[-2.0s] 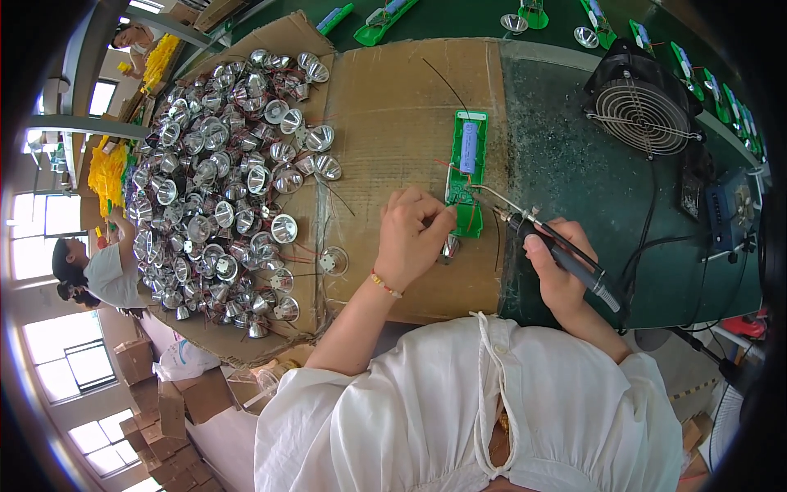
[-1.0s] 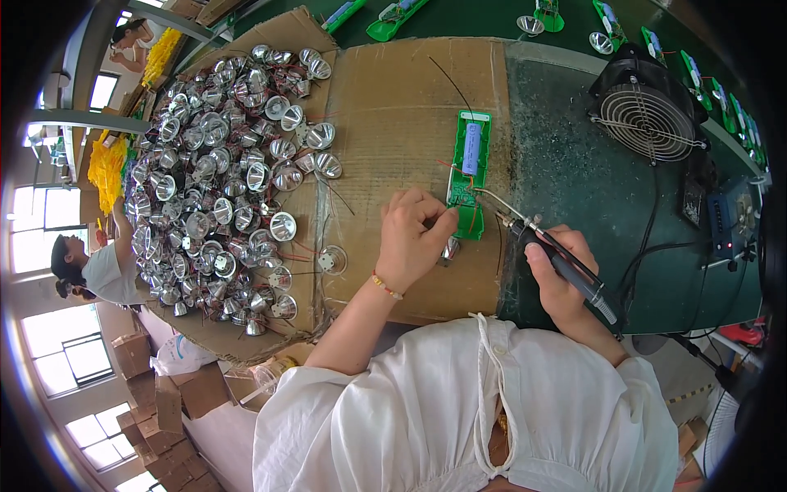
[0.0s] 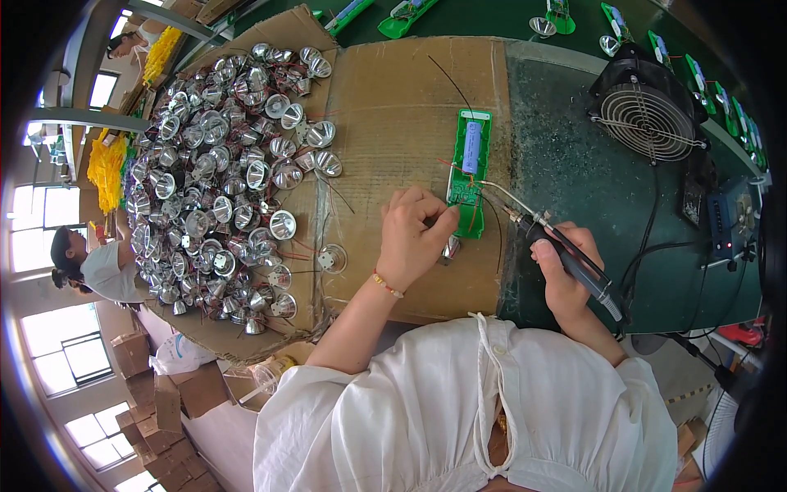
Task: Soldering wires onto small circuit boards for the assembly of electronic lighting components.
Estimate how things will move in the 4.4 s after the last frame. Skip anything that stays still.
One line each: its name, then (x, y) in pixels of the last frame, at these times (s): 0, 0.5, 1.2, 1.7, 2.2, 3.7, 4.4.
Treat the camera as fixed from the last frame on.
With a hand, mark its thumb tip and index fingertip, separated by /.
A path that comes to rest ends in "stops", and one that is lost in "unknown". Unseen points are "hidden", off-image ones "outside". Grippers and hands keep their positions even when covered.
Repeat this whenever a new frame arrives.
soldering iron: (571, 263) (605, 240) (564, 253) (599, 234) (595, 232) (560, 273) (574, 271)
green housing with circuit board and battery: (469, 173) (469, 173) (469, 173) (488, 69) (519, 22) stops
green housing with circuit board and battery: (406, 15) (406, 15) (406, 15) (406, 15) (444, 15) (462, 191) (462, 191)
silver LED reflector with wires: (445, 247) (440, 246) (440, 246) (471, 126) (487, 30) stops
right hand: (537, 241)/(549, 233) (587, 228)/(595, 219) (531, 236)/(542, 230) (575, 216)/(581, 212) (570, 210)/(575, 211) (530, 256)/(539, 251) (542, 246)/(548, 242)

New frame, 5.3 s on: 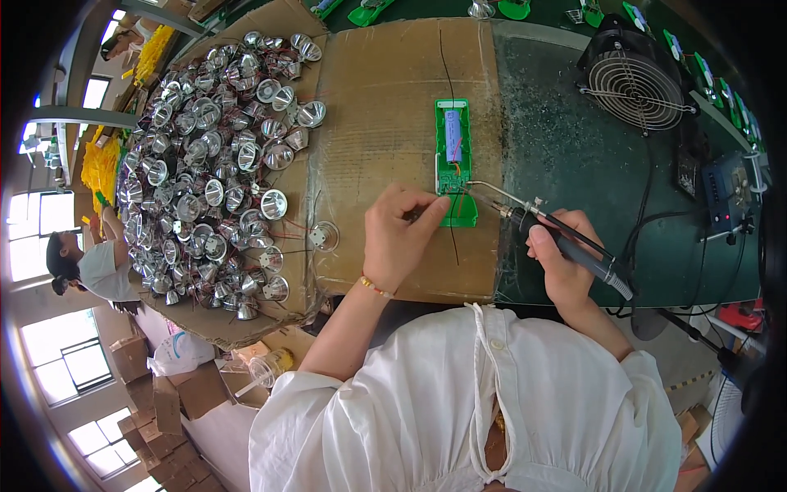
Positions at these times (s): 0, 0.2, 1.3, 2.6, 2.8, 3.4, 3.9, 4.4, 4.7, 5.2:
soldering iron: (568, 246) (566, 244) (594, 216) (587, 212) (592, 229) (568, 252) (559, 251) (567, 251) (565, 250) (553, 242)
green housing with circuit board and battery: (455, 162) (455, 162) (466, 100) outside stops
silver LED reflector with wires: hidden hidden (475, 158) (442, 6) stops
silver LED reflector with wires: hidden hidden hidden hidden hidden (406, 255) (436, 252) stops
left hand: (438, 201)/(435, 201) (445, 200)/(439, 200) (440, 138)/(439, 145) (328, 216)/(310, 234) (387, 203)/(380, 203) (414, 215)/(407, 215) (443, 206)/(433, 210) (444, 202)/(434, 209) stops
right hand: (535, 226)/(544, 222) (531, 226)/(539, 220) (567, 190)/(571, 189) (571, 192)/(572, 191) (566, 206)/(568, 202) (539, 235)/(548, 230) (523, 234)/(536, 228) (536, 231)/(544, 226) (532, 231)/(541, 225) (516, 223)/(525, 219)

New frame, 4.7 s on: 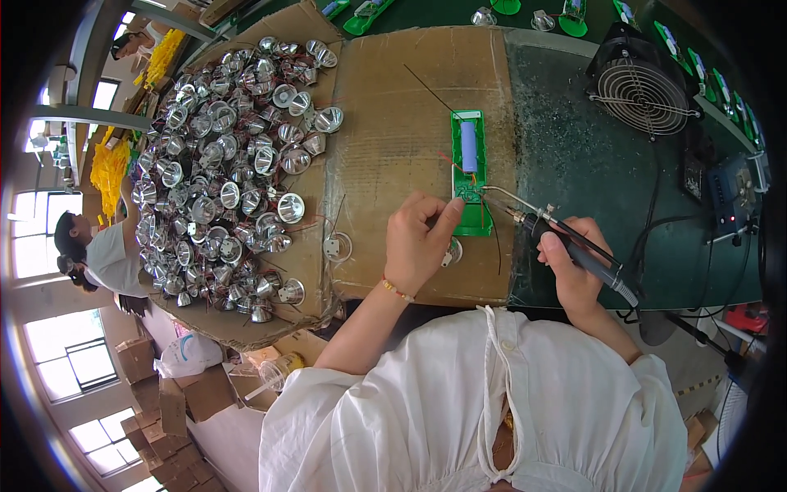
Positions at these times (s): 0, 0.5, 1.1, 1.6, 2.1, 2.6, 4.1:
soldering iron: (575, 253) (564, 245) (569, 245) (569, 247) (564, 247) (560, 256) (601, 216)
green housing with circuit board and battery: (368, 14) (368, 14) (368, 14) (368, 14) (368, 14) (368, 14) (416, 21)
silver LED reflector with wires: (451, 252) (451, 255) (450, 255) (451, 253) (452, 254) (452, 255) (471, 16)
left hand: (458, 204)/(448, 215) (456, 205)/(447, 215) (458, 204)/(449, 215) (457, 204)/(447, 215) (458, 203)/(446, 215) (459, 202)/(448, 216) (415, 58)/(391, 39)
right hand: (544, 235)/(553, 230) (529, 228)/(537, 224) (536, 228)/(544, 224) (534, 229)/(544, 224) (531, 232)/(541, 225) (527, 240)/(542, 227) (575, 200)/(584, 197)

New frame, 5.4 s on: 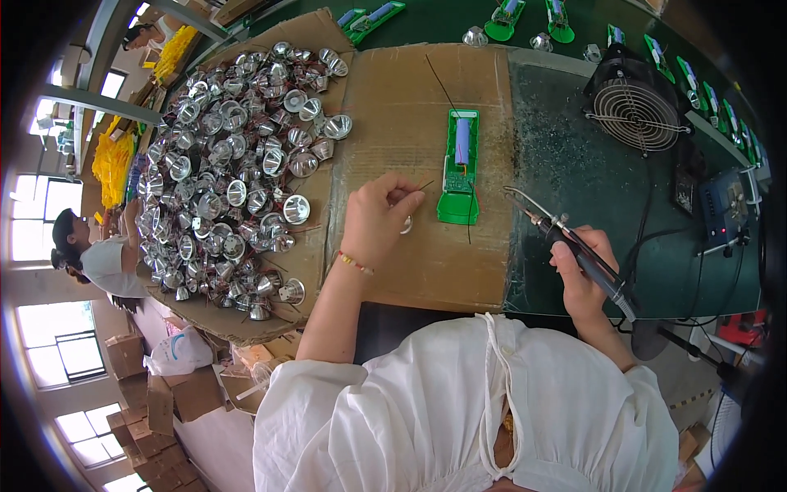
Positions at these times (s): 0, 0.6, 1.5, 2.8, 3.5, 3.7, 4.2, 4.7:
soldering iron: (584, 262) (558, 240) (556, 239) (592, 233) (585, 225) (593, 226) (594, 218) (598, 224)
green housing with circuit board and battery: (375, 20) (375, 20) (375, 20) (375, 20) (402, 15) (408, 30) (455, 160) (455, 160)
silver LED reflector with wires: (405, 225) (432, 236) hidden (464, 27) stops
left hand: (422, 197)/(412, 195) (447, 197)/(439, 199) (452, 197)/(440, 203) (429, 184)/(427, 191) (391, 31)/(378, 32) (394, 57)/(386, 60) (398, 151)/(369, 155) (381, 169)/(376, 170)
right hand: (556, 244)/(566, 236) (522, 225)/(533, 220) (526, 225)/(535, 220) (569, 211)/(575, 208) (565, 210)/(573, 210) (566, 207)/(572, 206) (575, 197)/(578, 196) (576, 201)/(579, 201)

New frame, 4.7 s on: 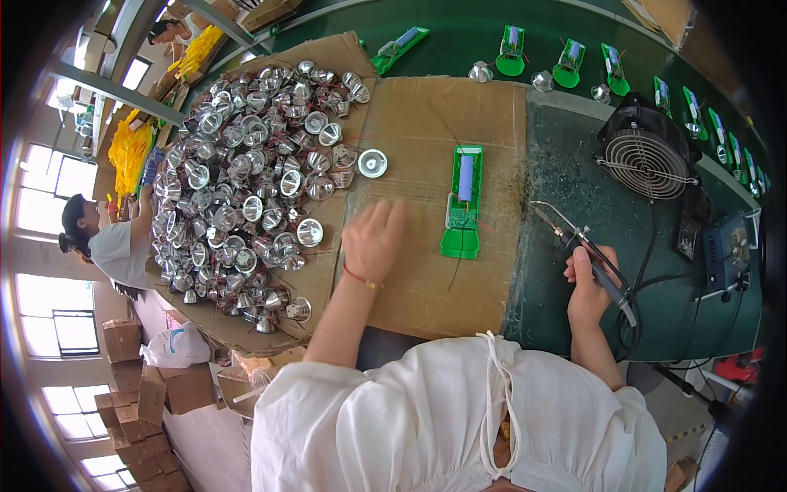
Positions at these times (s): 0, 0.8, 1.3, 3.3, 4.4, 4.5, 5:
soldering iron: (598, 271) (595, 273) (594, 276) (557, 285) (554, 272) (555, 273) (586, 279)
left hand: (397, 201)/(391, 202) (390, 143)/(392, 135) (407, 161)/(402, 156) (461, 235)/(451, 236) (459, 229)/(449, 233) stops
right hand: (579, 247)/(582, 246) (574, 247)/(577, 246) (571, 250)/(574, 248) (530, 267)/(540, 264) (523, 252)/(532, 254) (524, 253)/(532, 254) (564, 253)/(566, 251)

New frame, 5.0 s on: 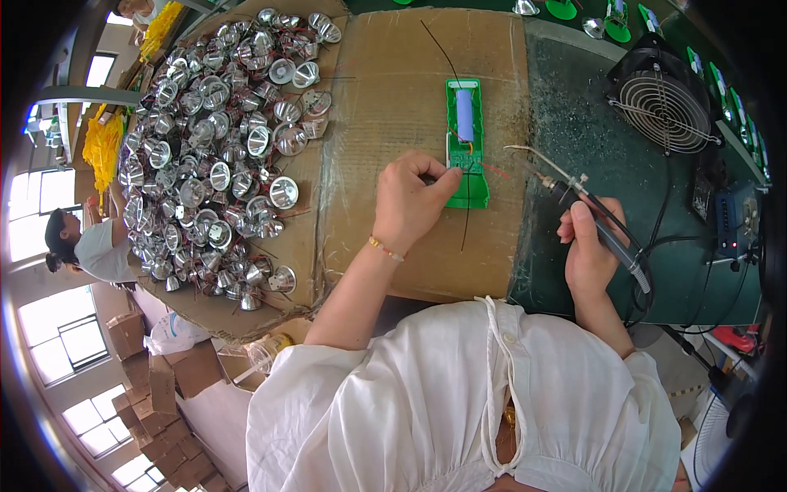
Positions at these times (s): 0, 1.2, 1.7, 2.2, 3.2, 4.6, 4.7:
soldering iron: (603, 231) (602, 232) (607, 223) (608, 229) (572, 233) stops
green housing with circuit board and battery: (465, 143) outside stops
green housing with circuit board and battery: hidden outside (477, 139) stops
silver LED reflector with wires: hidden hidden hidden (404, 170) hidden (442, 214) (445, 216)
left hand: (454, 172)/(444, 179) (431, 14)/outside (357, 76)/(350, 56) (412, 122)/(407, 116) (465, 175)/(457, 175) (456, 170)/(447, 173) (457, 171)/(448, 175)
right hand: (578, 201)/(579, 198) (577, 209)/(584, 209) (586, 196)/(589, 196) (586, 199)/(588, 199) (542, 215)/(551, 209) (550, 214)/(558, 206) (544, 210)/(552, 204)

